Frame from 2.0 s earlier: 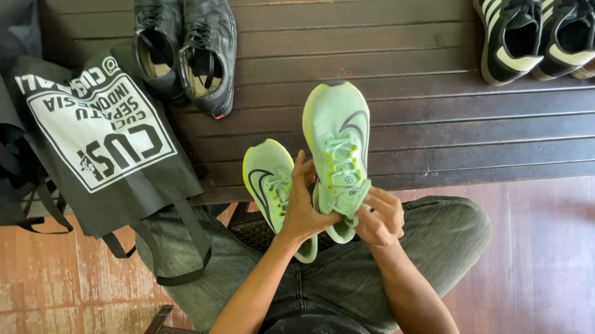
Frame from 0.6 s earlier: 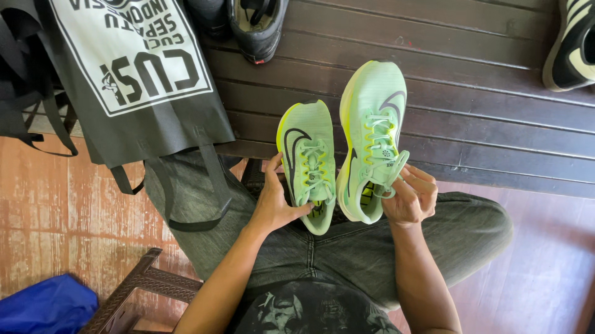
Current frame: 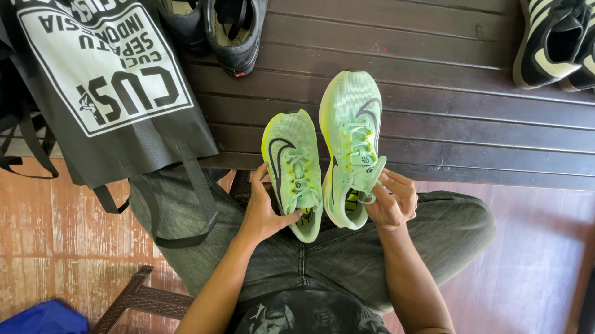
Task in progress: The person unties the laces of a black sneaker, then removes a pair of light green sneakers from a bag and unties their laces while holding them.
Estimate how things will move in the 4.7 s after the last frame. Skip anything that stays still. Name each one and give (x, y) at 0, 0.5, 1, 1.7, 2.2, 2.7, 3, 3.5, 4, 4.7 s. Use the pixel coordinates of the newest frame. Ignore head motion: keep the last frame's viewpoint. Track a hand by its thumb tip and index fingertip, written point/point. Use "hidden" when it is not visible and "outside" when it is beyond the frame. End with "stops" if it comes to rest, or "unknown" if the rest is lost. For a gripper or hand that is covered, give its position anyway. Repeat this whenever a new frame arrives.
light green sneaker: (351, 148) (376, 130) (384, 126) stops
light green sneaker: (295, 173) (292, 173) (292, 175) (290, 183) (293, 179) (295, 175) (295, 177) (296, 176) (291, 178) (277, 189)
left hand: (303, 212)/(267, 160) (300, 213)/(265, 162) (291, 211)/(271, 171) (247, 232)/(242, 209) (304, 215)/(301, 213) (309, 202)/(307, 205) (308, 208)/(303, 209) (310, 212)/(304, 210) (293, 222)/(279, 240) (255, 218)/(261, 232)
right hand: (360, 183)/(371, 183) (393, 151)/(402, 160) (322, 214)/(313, 210) (407, 208)/(401, 205) (313, 222)/(319, 204) (317, 206)/(321, 203) (316, 210)/(321, 204) (312, 214)/(321, 201) (319, 210)/(323, 200) (319, 215)/(317, 196)

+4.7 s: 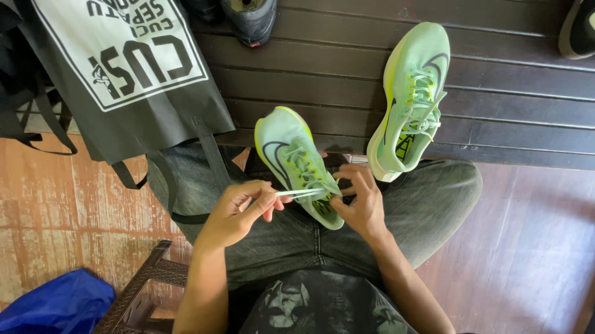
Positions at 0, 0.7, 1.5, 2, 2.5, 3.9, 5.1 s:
light green sneaker: (297, 166) (314, 158) (311, 164) (320, 165) (317, 160) stops
left hand: (275, 196)/(280, 210) (312, 194)/(298, 156) (313, 195)/(314, 163) (315, 195)/(317, 165) (314, 209)/(308, 194) (318, 195)/(305, 193) (315, 200)/(303, 193)
right hand: (338, 195)/(336, 175) (342, 193)/(341, 177) (362, 189)/(371, 201) (471, 167)/(478, 206) (364, 188)/(371, 177) (319, 196)/(327, 198) (325, 200)/(330, 208)

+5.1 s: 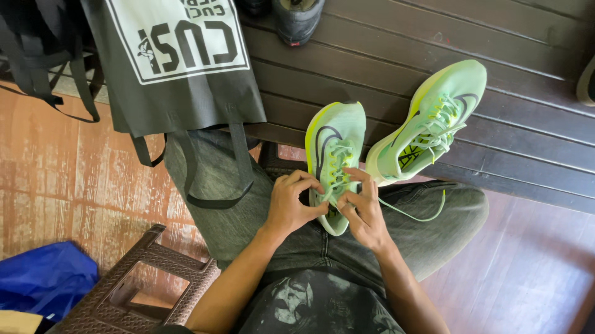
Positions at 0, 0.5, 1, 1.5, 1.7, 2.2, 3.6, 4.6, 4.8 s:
left hand: (331, 201)/(321, 194) (322, 199)/(314, 193) (321, 203)/(315, 192) (322, 201)/(315, 191) (314, 197)/(311, 191) (334, 181)/(331, 182) (324, 199)/(330, 194) (340, 192)/(329, 165) (329, 194)/(327, 169)
right hand: (341, 203)/(344, 212) (324, 207)/(329, 203) (373, 240)/(375, 234) (378, 259)/(365, 262) (399, 251)/(388, 257) (339, 190)/(351, 182) (359, 239)/(376, 237) (346, 183)/(337, 170) (347, 193)/(352, 193)

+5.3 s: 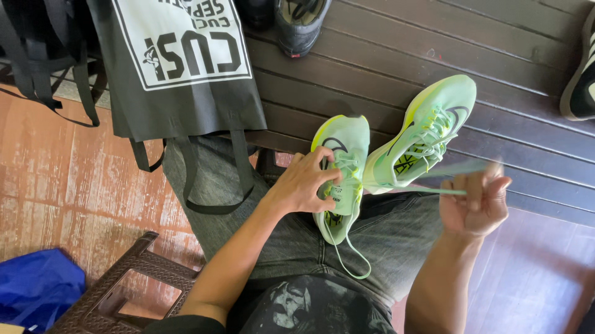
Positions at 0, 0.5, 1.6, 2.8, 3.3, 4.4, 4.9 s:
left hand: (331, 202)/(331, 185) (351, 205)/(339, 196) (290, 169)/(268, 117) (322, 186)/(326, 177) (318, 186)/(321, 182) (322, 187)/(321, 183) (327, 178)/(325, 177)
right hand: (506, 179)/(486, 183) (357, 206)/(377, 173) (361, 212)/(359, 182) (357, 180)/(340, 173) (358, 175)/(336, 173) (343, 179)/(340, 173) (346, 174)/(343, 173)

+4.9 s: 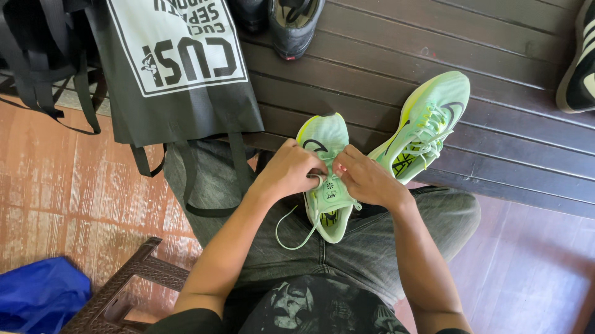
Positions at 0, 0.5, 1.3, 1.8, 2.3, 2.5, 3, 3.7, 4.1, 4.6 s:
light green sneaker: (326, 176) (319, 175) (338, 178) (349, 178) stops
left hand: (323, 178)/(321, 177) (307, 185)/(302, 180) (318, 182)/(302, 182) (335, 189)/(324, 182) (336, 188)/(338, 184) (329, 186)/(335, 181) (328, 187)/(333, 179) (345, 185)/(343, 178) (346, 181)/(347, 174) (349, 179)/(343, 181)
right hand: (342, 173)/(338, 173) (342, 174)/(342, 177) (362, 195)/(370, 201) (404, 205)/(397, 207) (383, 196)/(379, 194) (418, 179)/(411, 177) (453, 181)/(460, 168) (424, 179)/(448, 168) (465, 156)/(470, 161) (384, 194)/(391, 185)

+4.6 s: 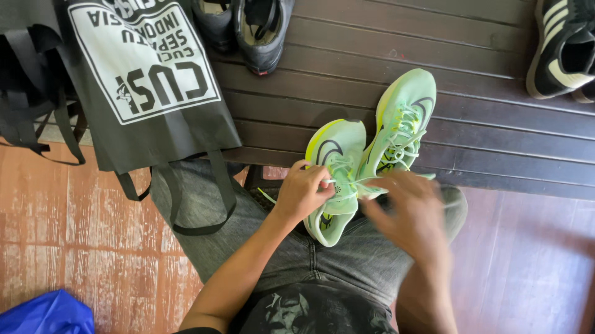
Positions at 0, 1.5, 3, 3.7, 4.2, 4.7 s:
light green sneaker: (334, 180) (331, 178) (330, 180) (326, 182) (324, 181) (321, 181)
left hand: (331, 184)/(325, 186) (331, 182)/(324, 181) (330, 180)/(315, 188) (322, 181)/(313, 198) (298, 176)/(288, 190) (296, 176)/(292, 186)
right hand: (362, 196)/(368, 187) (335, 172)/(334, 171) (349, 189)/(342, 180) (350, 181)/(338, 186) (345, 178)/(336, 186) (332, 182)/(334, 185)

